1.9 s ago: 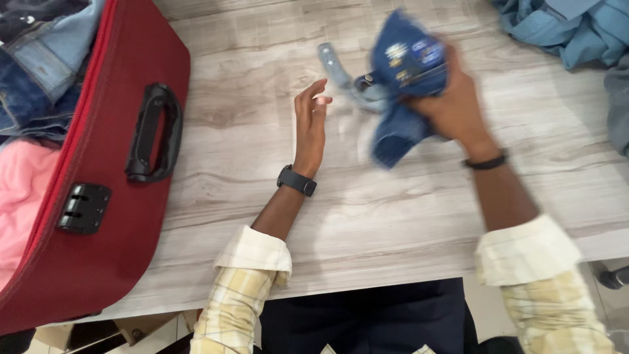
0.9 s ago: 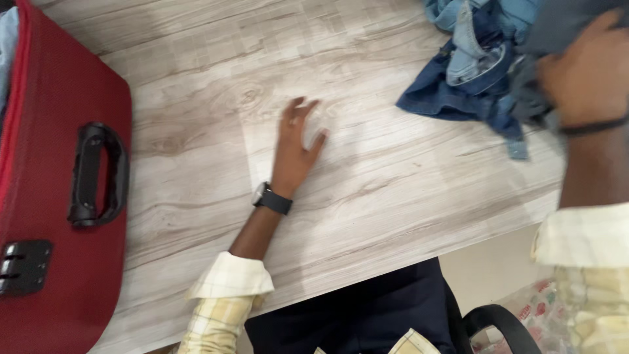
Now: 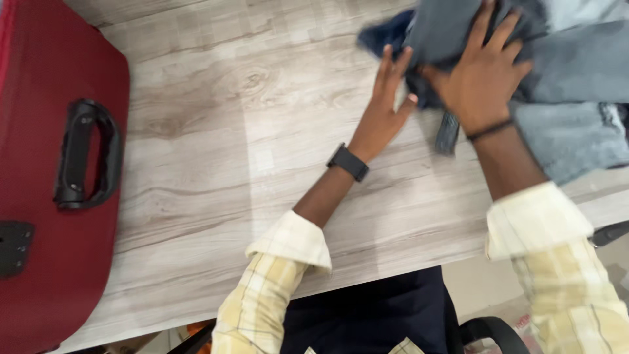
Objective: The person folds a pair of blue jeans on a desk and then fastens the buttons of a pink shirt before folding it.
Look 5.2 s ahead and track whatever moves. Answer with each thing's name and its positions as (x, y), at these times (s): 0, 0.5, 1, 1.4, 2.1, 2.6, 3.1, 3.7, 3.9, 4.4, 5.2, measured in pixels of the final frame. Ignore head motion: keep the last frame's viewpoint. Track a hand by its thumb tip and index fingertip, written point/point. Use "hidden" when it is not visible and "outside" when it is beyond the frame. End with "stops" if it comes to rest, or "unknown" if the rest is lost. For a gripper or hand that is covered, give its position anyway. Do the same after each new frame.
grey jeans: (536, 69) (560, 51) (580, 36) (539, 41) (533, 16) (535, 10) (530, 7) stops
light blue inside-out jeans: outside outside outside outside outside outside outside outside outside (67, 71) (321, 100)
left hand: (413, 99)/(404, 51) (407, 152)/(414, 120) (412, 153)/(417, 123) (411, 153)/(416, 125) (416, 154)/(421, 125) (415, 161)/(420, 129) (338, 148)/(343, 144) (9, 128)/outside outside (227, 165)/(197, 126) (211, 139)/(197, 89)

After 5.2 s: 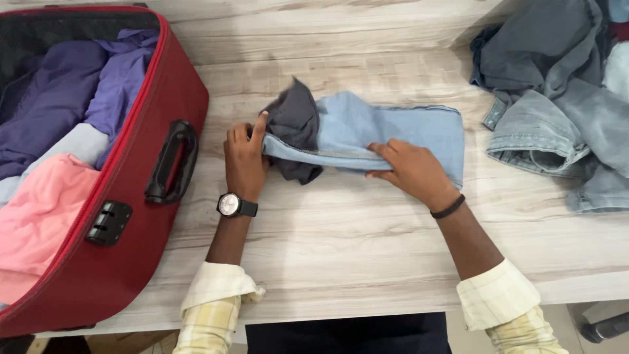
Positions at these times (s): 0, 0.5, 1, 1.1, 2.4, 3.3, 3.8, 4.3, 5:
light blue inside-out jeans: (359, 136) (352, 122) (333, 120) (320, 121) (360, 159) (400, 183) (408, 175) (400, 186) (396, 191)
left hand: (264, 152)/(267, 110) (261, 150)/(243, 119) (230, 140)/(223, 129) (212, 143)/(212, 135) (212, 147)/(212, 141) (248, 206)/(266, 184) (318, 179)/(316, 149) (315, 194)/(313, 165) (307, 213)/(308, 180)
right hand: (369, 176)/(374, 142) (446, 143)/(430, 119) (443, 119)/(451, 101) (409, 144)/(430, 108) (493, 212)/(524, 177) (519, 188)/(536, 172) (462, 164)/(473, 148) (377, 170)/(382, 141) (369, 183)/(372, 153)

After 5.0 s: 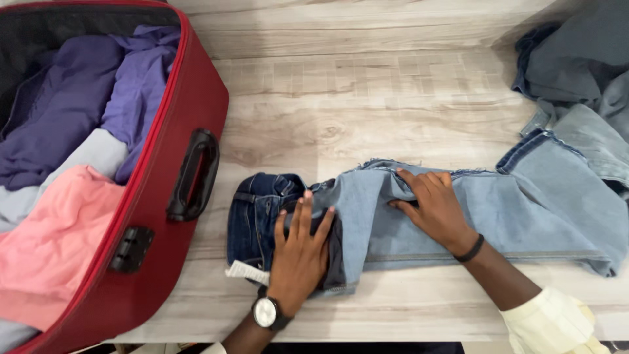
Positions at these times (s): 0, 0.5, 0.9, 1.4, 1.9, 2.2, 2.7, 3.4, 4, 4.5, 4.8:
light blue inside-out jeans: (423, 216) (423, 213) (420, 215) (407, 221) (410, 214) (407, 212) (404, 216) (424, 240) (446, 270) (422, 227) (419, 230)
red suitcase: (98, 177) (98, 177) (98, 177) (98, 177) (82, 194) (77, 186) (84, 195) stops
left hand: (327, 238)/(330, 203) (282, 173)/(284, 162) (288, 268)/(282, 223) (262, 232)/(247, 199) (255, 99)/(224, 62) (237, 90)/(210, 56) (300, 193)/(294, 162) (310, 314)/(310, 255) (262, 294)/(262, 256) (275, 143)/(270, 131) (297, 185)/(292, 164)
right hand: (394, 206)/(399, 173) (443, 200)/(454, 175) (564, 207)/(609, 186) (586, 223)/(610, 223) (558, 204)/(585, 209) (558, 205)/(585, 210) (567, 210)/(594, 212) (600, 265)/(626, 259) (585, 263)/(614, 248) (619, 180)/outside (506, 174)/(520, 153)

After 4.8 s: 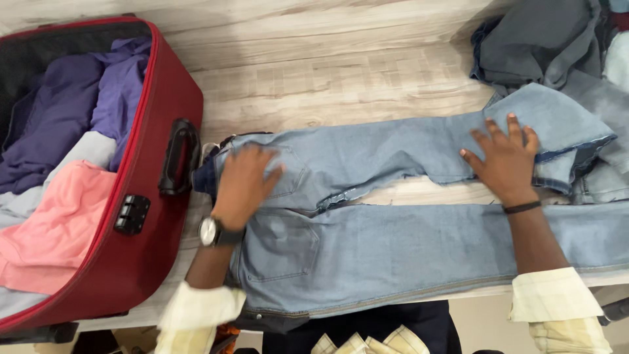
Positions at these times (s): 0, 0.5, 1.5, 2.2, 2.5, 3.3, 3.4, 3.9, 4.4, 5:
light blue inside-out jeans: (393, 206) (395, 205) (392, 209) (395, 208) (397, 208) (388, 218) (388, 217) (390, 219) (388, 192) (364, 192)
left hand: (277, 167)/(272, 149) (285, 184)/(278, 161) (278, 239)/(275, 207) (274, 238)/(272, 206) (272, 246)/(268, 213) (199, 299)/(199, 262) (209, 316)/(217, 270) (286, 276)/(283, 239) (400, 247)/(348, 180) (357, 209)/(347, 183)
right hand: (466, 151)/(476, 131) (482, 206)/(481, 178) (555, 171)/(574, 175) unknown

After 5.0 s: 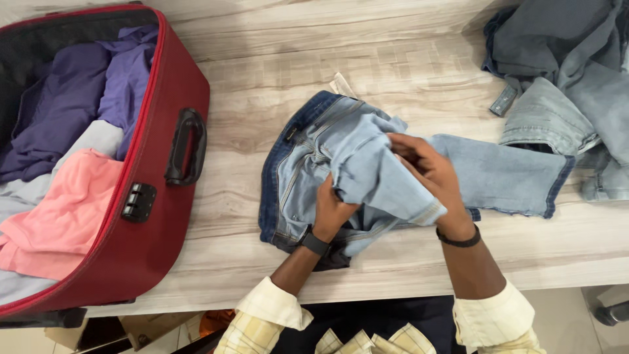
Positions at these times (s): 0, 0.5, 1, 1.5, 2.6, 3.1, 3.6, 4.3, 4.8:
light blue inside-out jeans: (369, 177) (333, 152) (381, 183) (427, 170) (385, 244) (392, 211) (380, 211) (394, 210) (415, 230)
left hand: (361, 194)/(351, 168) (338, 176)/(330, 163) (385, 215)/(373, 163) (404, 242)/(382, 183) (315, 217)/(338, 179) (348, 181)/(378, 182) (322, 158)/(342, 134) (321, 198)/(331, 183) (335, 215)/(311, 160)
right hand: (396, 161)/(390, 138) (365, 240)/(376, 148) (372, 240)/(390, 161) (379, 236)/(387, 173) (418, 172)/(416, 145) (451, 116)/(384, 128) (417, 148)/(395, 146) (363, 231)/(374, 155) (401, 263)/(393, 206)

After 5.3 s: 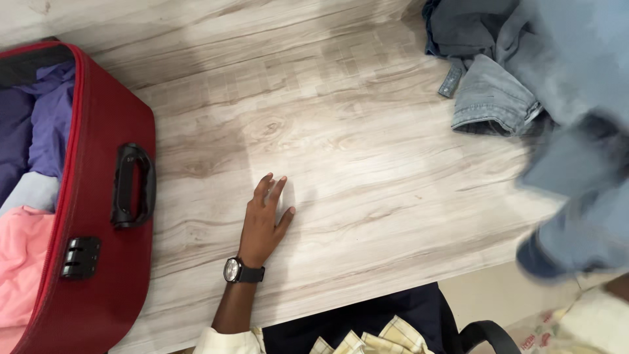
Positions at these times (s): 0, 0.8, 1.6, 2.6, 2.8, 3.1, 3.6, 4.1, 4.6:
grey jeans: (501, 54) (501, 54) (501, 54) (466, 61) (463, 63) (468, 63) (466, 65) (484, 64) (454, 60)
light blue inside-out jeans: (585, 148) (557, 64) (535, 77) (548, 76) (548, 76) (548, 76) (548, 76) (548, 76) hidden
red suitcase: (61, 202) (61, 202) (61, 202) (61, 202) (61, 202) (61, 202) (61, 202) (38, 210) (16, 226)
left hand: (294, 209)/(283, 178) (292, 208)/(289, 185) (293, 208)/(291, 189) (294, 208)/(292, 187) (294, 208)/(292, 188) (293, 207)/(291, 188) (289, 209)/(288, 192) (187, 168)/(156, 145) (175, 167)/(154, 146)
right hand: (557, 179)/(568, 166) (536, 82)/(565, 32) (476, 98)/(489, 56) (400, 98)/(416, 65) (418, 104)/(423, 75) (445, 95)/(442, 64) (441, 90)/(443, 71) (412, 110)/(450, 75) (420, 114)/(454, 83)

